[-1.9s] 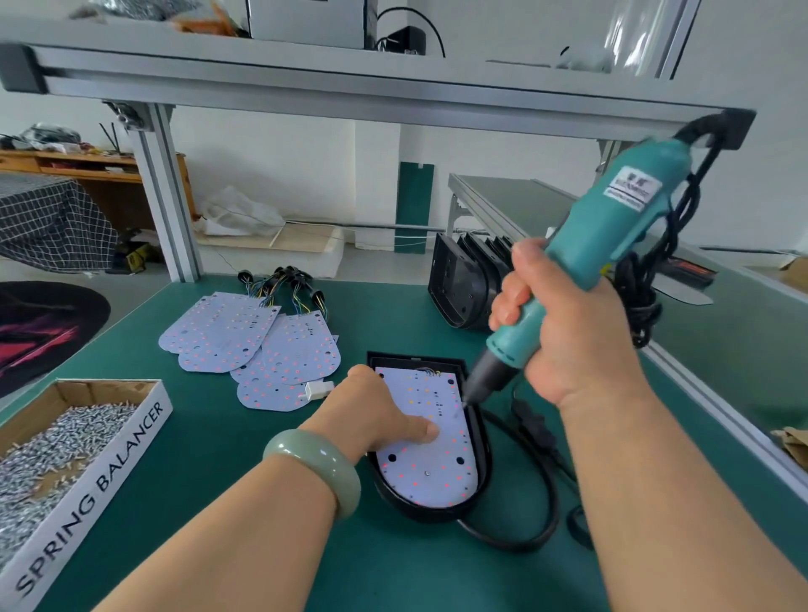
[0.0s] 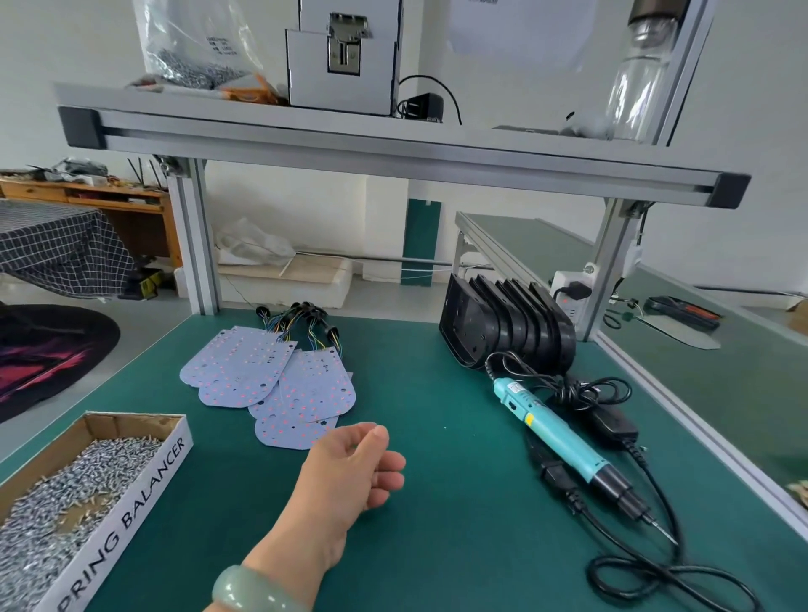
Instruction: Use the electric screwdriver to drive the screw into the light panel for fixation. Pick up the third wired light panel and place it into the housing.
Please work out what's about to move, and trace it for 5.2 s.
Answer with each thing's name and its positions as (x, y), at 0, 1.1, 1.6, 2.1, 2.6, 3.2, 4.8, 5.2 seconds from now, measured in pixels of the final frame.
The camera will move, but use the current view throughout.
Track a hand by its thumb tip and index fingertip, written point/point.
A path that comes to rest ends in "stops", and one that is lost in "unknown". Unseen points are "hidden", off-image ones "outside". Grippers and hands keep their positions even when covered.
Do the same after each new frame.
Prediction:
teal electric screwdriver: (568, 444) (568, 444) (568, 444) (568, 444) (568, 444) (562, 444) (615, 475) (615, 475)
black plastic housing: (466, 323) (466, 323) (466, 323) (443, 344) (383, 421) (408, 440) stops

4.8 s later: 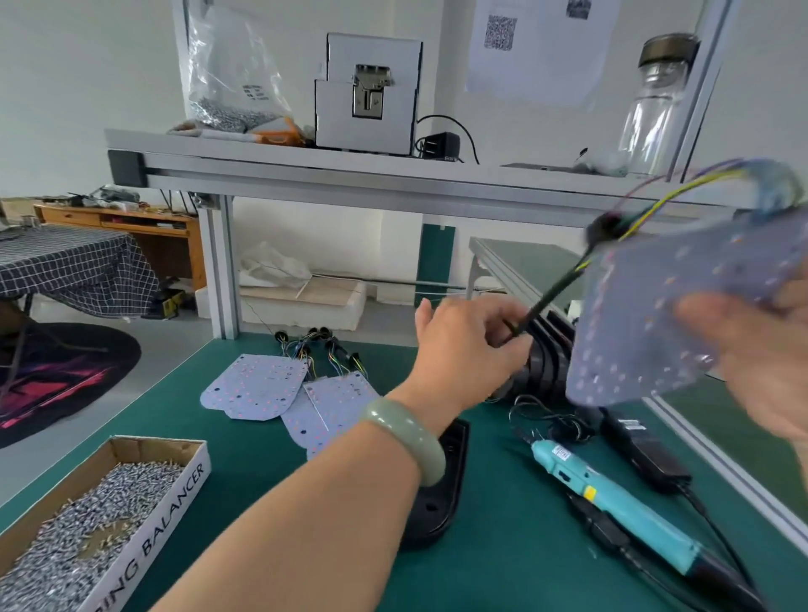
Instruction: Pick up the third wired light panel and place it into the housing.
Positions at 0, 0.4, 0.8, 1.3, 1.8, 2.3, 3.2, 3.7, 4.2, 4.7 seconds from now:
black plastic housing: (436, 486) (436, 486) (436, 486) (436, 486) (417, 479) (450, 446) (467, 446) (452, 487) (459, 528) (440, 458)
white wired LED light panel: hidden hidden (516, 412) (428, 436) (375, 403) (372, 417) (389, 394) (418, 407) (456, 445) (407, 395)
left hand: (526, 332)/(527, 325) (328, 360)/(312, 390) (336, 329)/(353, 354) (392, 386)/(412, 421) (338, 385)/(360, 387) (345, 406)/(362, 405) (362, 389)/(380, 390) (386, 404)/(416, 410) (432, 437)/(435, 452) (376, 393)/(408, 415)

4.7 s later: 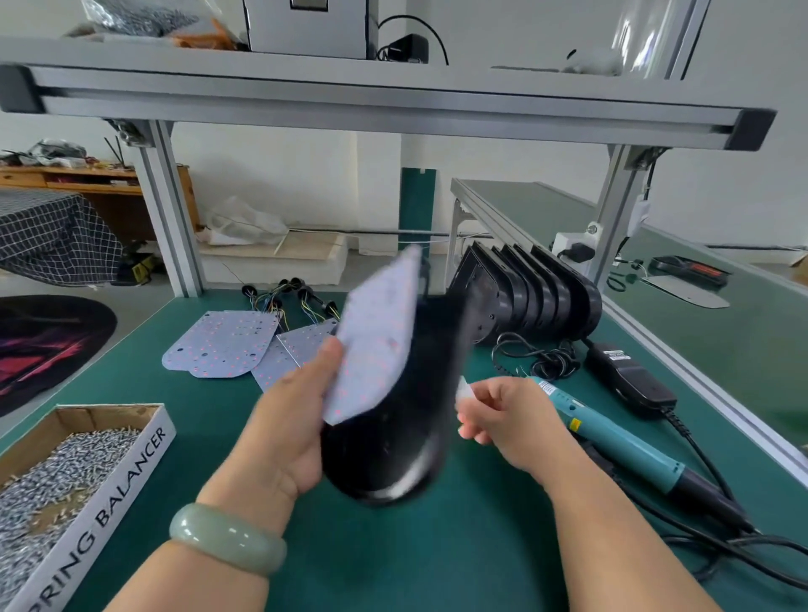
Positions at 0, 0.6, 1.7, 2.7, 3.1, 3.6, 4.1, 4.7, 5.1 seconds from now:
black plastic housing: (404, 404) (408, 435) (459, 452) (432, 431) (446, 419) (432, 418) (420, 389) (404, 329) (406, 323)
white wired LED light panel: (375, 338) (396, 356) (402, 432) (365, 442) (381, 426) (367, 424) (403, 435) (407, 436) (411, 435)
left hand: (344, 340)/(382, 360) (365, 354)/(402, 373) (405, 392)/(403, 400) (375, 338)/(384, 409) (353, 333)/(393, 377) (352, 340)/(382, 376) (378, 340)/(379, 399) (396, 357)/(354, 410) (402, 365)/(352, 415)
right hand: (461, 402)/(458, 421) (417, 374)/(411, 356) (428, 393)/(419, 387) (418, 374)/(420, 346) (443, 371)/(441, 373) (494, 313)/(484, 357) (461, 352)/(476, 355) (422, 355)/(443, 377) (420, 351)/(460, 365)

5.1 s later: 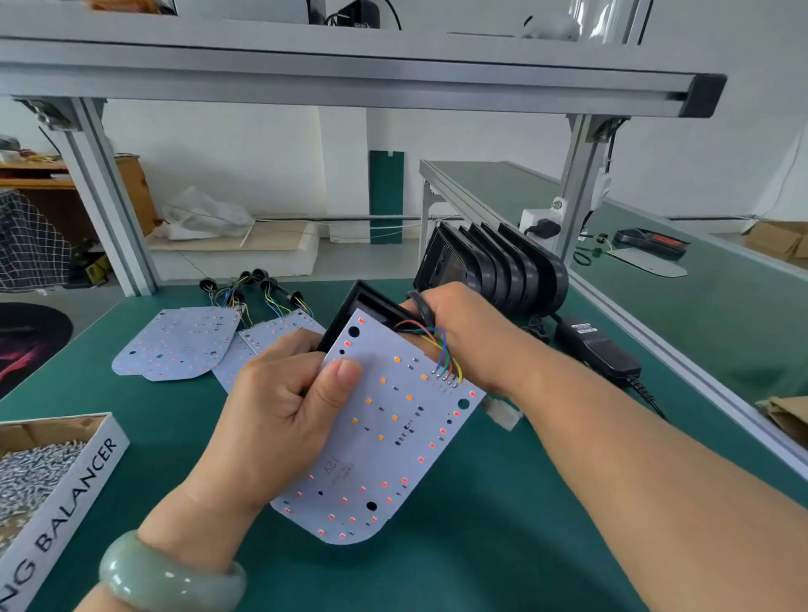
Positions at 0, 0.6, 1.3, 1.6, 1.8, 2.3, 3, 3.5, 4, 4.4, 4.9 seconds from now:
black plastic housing: (366, 309) (397, 415) (331, 387) (360, 379) (383, 367) (383, 378) (361, 396) (384, 365) (356, 383) (373, 394) (347, 380)
white wired LED light panel: (375, 427) (346, 413) (321, 387) (356, 379) (379, 367) (382, 378) (359, 393) (382, 365) (358, 381) (373, 392) (347, 378)
left hand: (358, 354)/(314, 411) (299, 322)/(313, 392) (275, 316)/(250, 378) (351, 348)/(334, 324) (320, 332)/(294, 284) (358, 369)/(359, 357) (339, 325)/(337, 313) (348, 392)/(349, 342) (341, 320)/(304, 283) (363, 327)/(337, 310) (321, 297)/(307, 305)
right hand: (384, 338)/(425, 350) (399, 318)/(372, 330) (398, 290)/(382, 275) (395, 326)/(384, 290) (423, 320)/(414, 295) (414, 321)/(416, 301) (390, 337)/(391, 326) (406, 330)/(411, 313) (387, 363)/(377, 315) (387, 329)/(394, 323) (386, 354)/(368, 350)

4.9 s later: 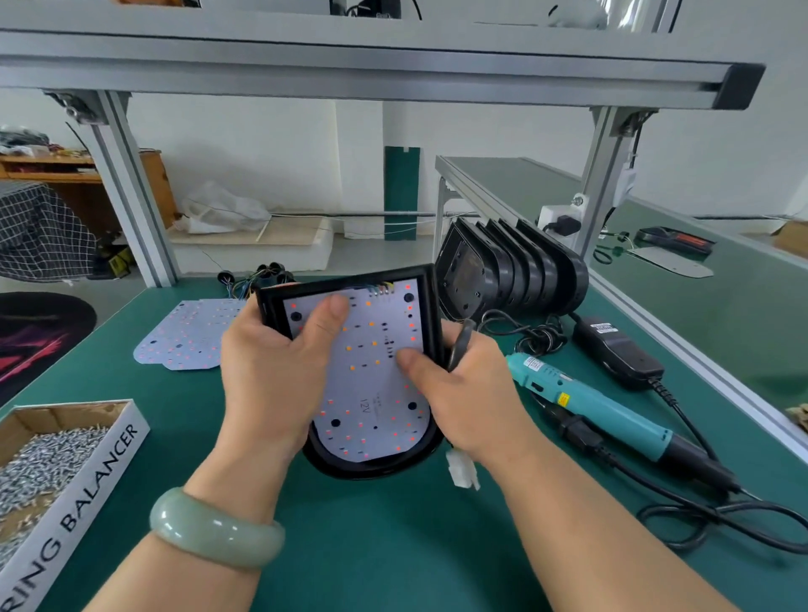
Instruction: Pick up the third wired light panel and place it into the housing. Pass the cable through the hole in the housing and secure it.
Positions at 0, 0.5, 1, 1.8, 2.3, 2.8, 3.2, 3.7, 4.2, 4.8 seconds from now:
black plastic housing: (364, 374) (379, 395) (387, 392) (395, 372) (392, 387) (397, 334) (330, 342) (329, 339) (323, 348) (323, 324)
white wired LED light panel: (364, 372) (378, 395) (386, 391) (394, 369) (389, 384) (393, 335) hidden hidden hidden hidden
left hand: (339, 290)/(325, 298) (359, 333)/(351, 322) (358, 314)/(373, 318) (373, 303)/(348, 289) (381, 311)/(367, 306) (452, 351)/(401, 289) (333, 326)/(333, 306) (317, 328)/(335, 290) (305, 321)/(321, 302) (359, 319)/(401, 337)
right hand: (402, 348)/(384, 344) (403, 338)/(392, 347) (408, 328)/(400, 333) (408, 343)/(405, 321) (417, 317)/(409, 307) (399, 326)/(421, 298) (441, 325)/(428, 272) (383, 356)/(396, 318) (389, 346)/(428, 385) (355, 368)/(352, 366)

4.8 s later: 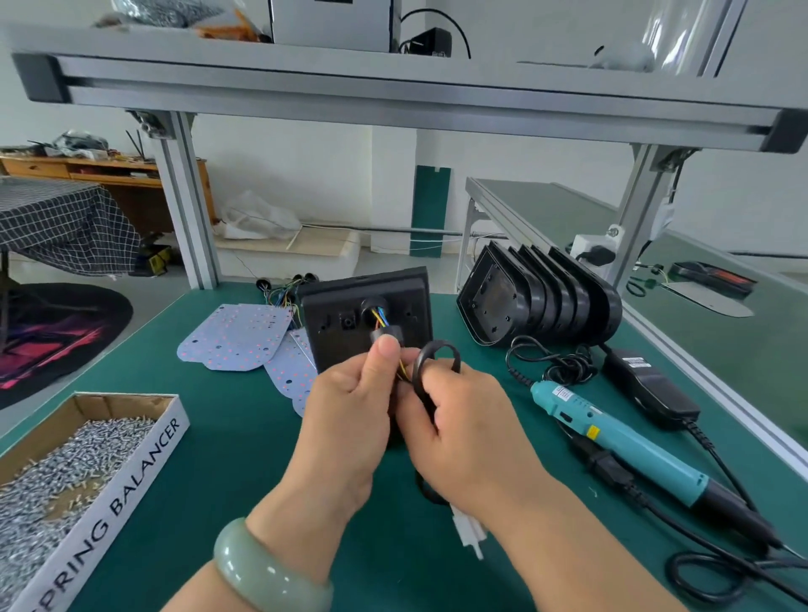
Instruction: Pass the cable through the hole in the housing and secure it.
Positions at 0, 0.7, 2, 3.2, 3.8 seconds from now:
black plastic housing: (366, 338) (352, 342) (410, 362) (421, 355) (440, 398)
left hand: (400, 336)/(438, 357) (385, 328)/(426, 345) (432, 374)/(439, 309) (439, 388)/(454, 321) (446, 404)/(422, 358)
right hand: (393, 383)/(389, 381) (425, 372)/(447, 413) (439, 348)/(454, 320) (459, 355)/(470, 376) (491, 330)/(469, 337)

